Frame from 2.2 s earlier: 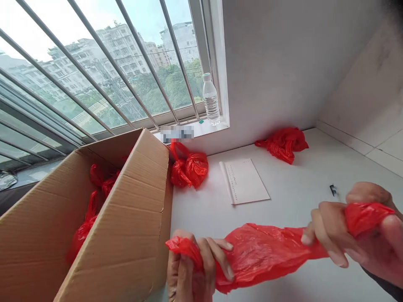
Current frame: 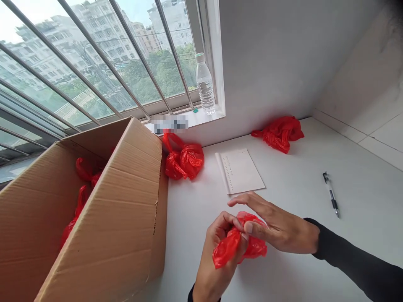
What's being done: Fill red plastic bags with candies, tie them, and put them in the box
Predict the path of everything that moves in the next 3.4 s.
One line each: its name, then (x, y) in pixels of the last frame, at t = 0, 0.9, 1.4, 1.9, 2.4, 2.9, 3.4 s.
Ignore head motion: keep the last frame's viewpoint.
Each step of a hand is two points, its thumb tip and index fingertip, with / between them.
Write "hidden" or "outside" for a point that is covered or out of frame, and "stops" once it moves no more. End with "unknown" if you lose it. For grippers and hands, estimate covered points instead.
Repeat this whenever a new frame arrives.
red plastic bag of candies: (246, 238) (246, 232) (232, 225) (222, 232) (227, 237) (226, 212) (210, 155)
white notepad: (241, 171) (241, 171) (241, 171) (241, 171) (241, 171) (252, 168) (257, 171)
left hand: (252, 232)/(242, 235) (227, 234)/(229, 212) (204, 224)/(213, 216) (194, 215)/(201, 225) (220, 232)/(209, 232) (217, 207)/(208, 197) (208, 143)/(203, 141)
right hand: (244, 228)/(232, 213) (245, 212)/(246, 219) (247, 227)/(252, 232) (239, 234)/(239, 248) (234, 210)/(229, 214) (243, 198)/(234, 186) (237, 181)/(240, 174)

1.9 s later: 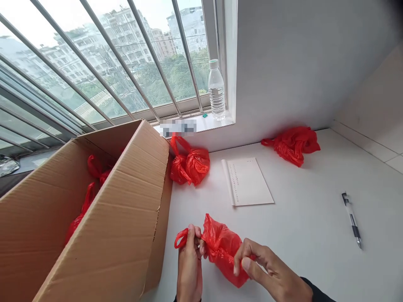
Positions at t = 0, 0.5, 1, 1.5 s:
red plastic bag of candies: (225, 249) (229, 253) (230, 226) (216, 161)
white notepad: (249, 182) (249, 182) (261, 179) (265, 182)
left hand: (196, 226)/(202, 238) (222, 247)/(211, 244) (221, 218)/(212, 206) (215, 149)/(210, 146)
right hand: (244, 256)/(243, 272) (239, 225)/(233, 229) (248, 210)/(240, 197) (243, 191)/(246, 183)

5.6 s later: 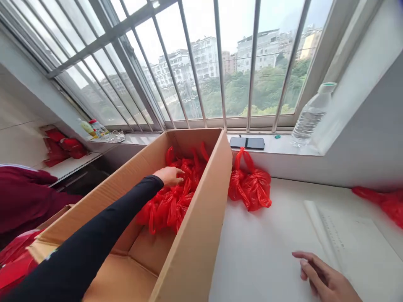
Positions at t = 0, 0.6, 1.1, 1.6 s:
red plastic bag of candies: (256, 188) (261, 194) (303, 268) (292, 280)
left hand: (188, 180)/(186, 176) (309, 293)/(309, 266) (287, 263)/(290, 254) (269, 298)/(265, 263)

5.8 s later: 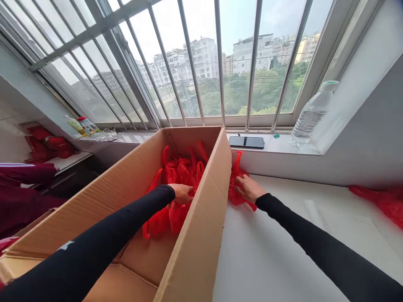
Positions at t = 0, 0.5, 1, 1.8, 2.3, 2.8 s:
red plastic bag of candies: (238, 187) (294, 248) outside outside outside outside
right hand: (234, 187)/(235, 183) (306, 260)/(298, 259) (329, 280)/(321, 257) (374, 281)/(367, 288) (396, 298)/outside outside

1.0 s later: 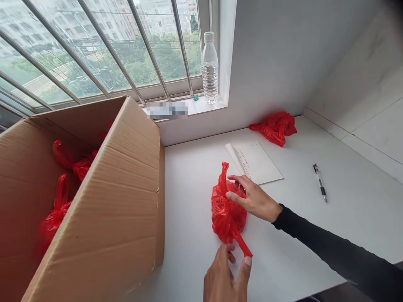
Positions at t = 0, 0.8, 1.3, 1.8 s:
red plastic bag of candies: (228, 213) (240, 204) (246, 210) (243, 217)
right hand: (229, 193)/(229, 183) (250, 179)/(250, 185) (254, 181)/(254, 189) (256, 189)/(253, 197)

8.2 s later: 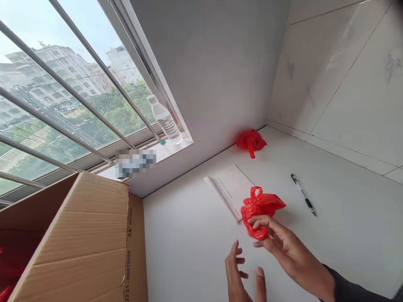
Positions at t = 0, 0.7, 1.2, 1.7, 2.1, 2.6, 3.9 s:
red plastic bag of candies: (261, 210) (250, 251) (252, 259) (249, 258) (240, 266) (245, 266) (236, 282)
right hand: (261, 233)/(253, 228) (258, 229)/(251, 231) (257, 242)/(251, 237) (256, 238)/(250, 229) (258, 228)/(254, 226) unknown

